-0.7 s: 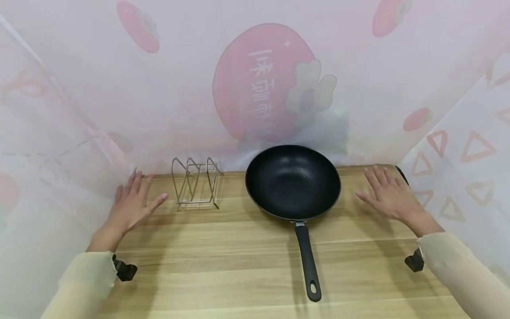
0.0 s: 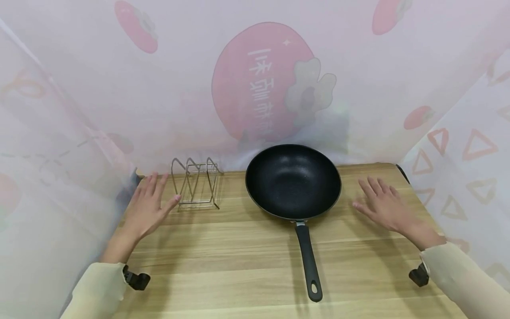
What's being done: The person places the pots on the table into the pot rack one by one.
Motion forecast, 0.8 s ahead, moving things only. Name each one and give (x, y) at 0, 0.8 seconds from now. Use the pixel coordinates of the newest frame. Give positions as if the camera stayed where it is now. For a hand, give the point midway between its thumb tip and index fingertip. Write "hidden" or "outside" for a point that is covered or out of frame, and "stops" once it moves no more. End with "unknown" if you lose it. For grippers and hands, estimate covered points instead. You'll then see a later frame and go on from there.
left hand: (166, 184) (192, 191)
right hand: (346, 192) (340, 202)

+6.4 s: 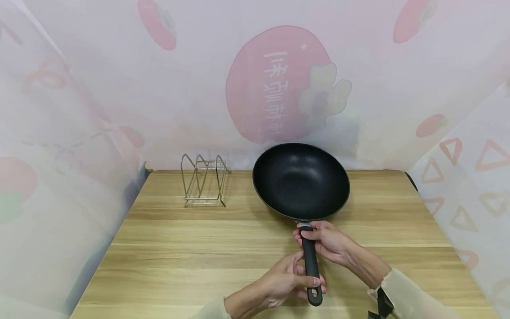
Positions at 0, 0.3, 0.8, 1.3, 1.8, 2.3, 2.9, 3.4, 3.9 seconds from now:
black wok with handle: (301, 184) (301, 174) (300, 166) (298, 156) (295, 152) (290, 143) (279, 139) (270, 135) (262, 135)
left hand: (308, 262) (305, 263) (299, 264) (294, 266) (287, 266) (290, 263) (286, 268) (279, 265) (271, 264)
right hand: (289, 228) (288, 226) (283, 226) (277, 223) (273, 220) (271, 217) (262, 217) (256, 214) (248, 219)

